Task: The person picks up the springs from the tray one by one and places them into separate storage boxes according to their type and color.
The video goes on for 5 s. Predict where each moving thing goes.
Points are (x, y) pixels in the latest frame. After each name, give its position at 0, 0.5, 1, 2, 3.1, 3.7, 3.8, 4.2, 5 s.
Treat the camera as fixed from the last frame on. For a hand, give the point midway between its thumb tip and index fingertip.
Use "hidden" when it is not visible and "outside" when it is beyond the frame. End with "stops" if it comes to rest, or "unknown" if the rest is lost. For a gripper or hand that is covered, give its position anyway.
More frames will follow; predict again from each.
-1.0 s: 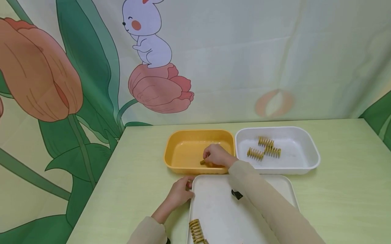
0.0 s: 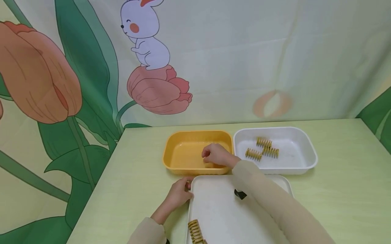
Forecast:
right hand: (198, 155) (198, 159) (199, 161) (200, 172) (198, 190) (197, 200) (197, 201) (197, 211) (194, 216)

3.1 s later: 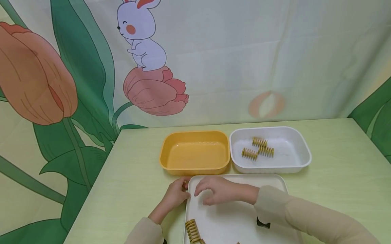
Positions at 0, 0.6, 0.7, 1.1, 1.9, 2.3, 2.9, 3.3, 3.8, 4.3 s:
large yellow coil spring: (192, 231) (192, 231) (192, 231) (192, 231) (193, 232) (194, 233) (198, 236) (198, 236) (199, 230) (200, 223)
right hand: (195, 190) (194, 200) (194, 201) (194, 210) (192, 216) (191, 216) (194, 217) (196, 218) (197, 213) (197, 208)

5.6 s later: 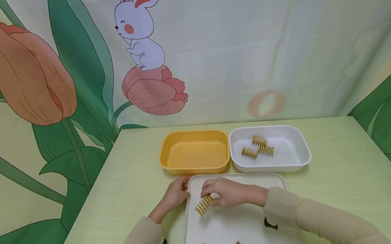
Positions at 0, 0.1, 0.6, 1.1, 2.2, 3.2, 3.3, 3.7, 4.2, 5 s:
large yellow coil spring: (204, 205) (205, 203) (208, 194) (214, 185) (228, 168) (238, 159) (239, 158) (243, 157) (248, 154) (251, 155)
right hand: (202, 193) (202, 191) (205, 184) (210, 176) (222, 162) (231, 156) (232, 155) (235, 153) (239, 151) (243, 152)

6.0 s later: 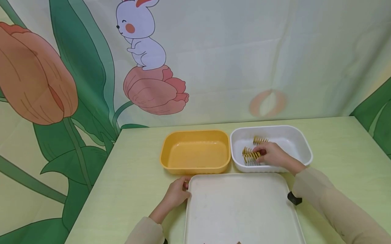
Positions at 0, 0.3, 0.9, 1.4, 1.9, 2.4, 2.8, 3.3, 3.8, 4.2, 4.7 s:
right hand: (244, 153) (244, 151) (246, 150) (246, 153) (246, 154) (245, 154) (248, 152) (250, 150) (249, 153) (250, 157) (252, 166)

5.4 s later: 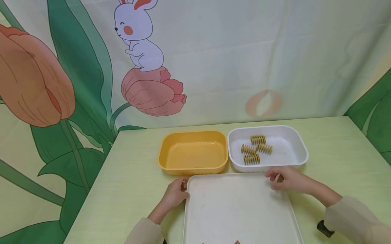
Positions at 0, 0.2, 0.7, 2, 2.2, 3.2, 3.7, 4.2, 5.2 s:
left hand: (185, 180) (185, 180) (185, 180) (187, 180) (190, 182) (199, 197) (200, 207) (202, 217) (201, 228)
right hand: (256, 175) (259, 177) (263, 175) (267, 176) stops

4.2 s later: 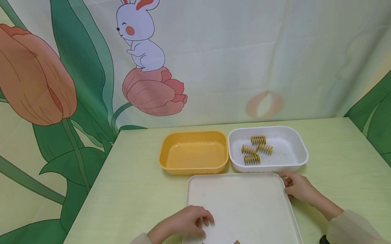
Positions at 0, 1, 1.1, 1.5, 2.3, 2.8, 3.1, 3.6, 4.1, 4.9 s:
small thin yellow spring: hidden hidden hidden hidden (208, 242) (211, 238) (211, 231) (212, 213) (213, 204) (212, 191)
left hand: (202, 217) (201, 228) (201, 228) (199, 228) (202, 228) (202, 224) (203, 219) (204, 203) (205, 196) (204, 184)

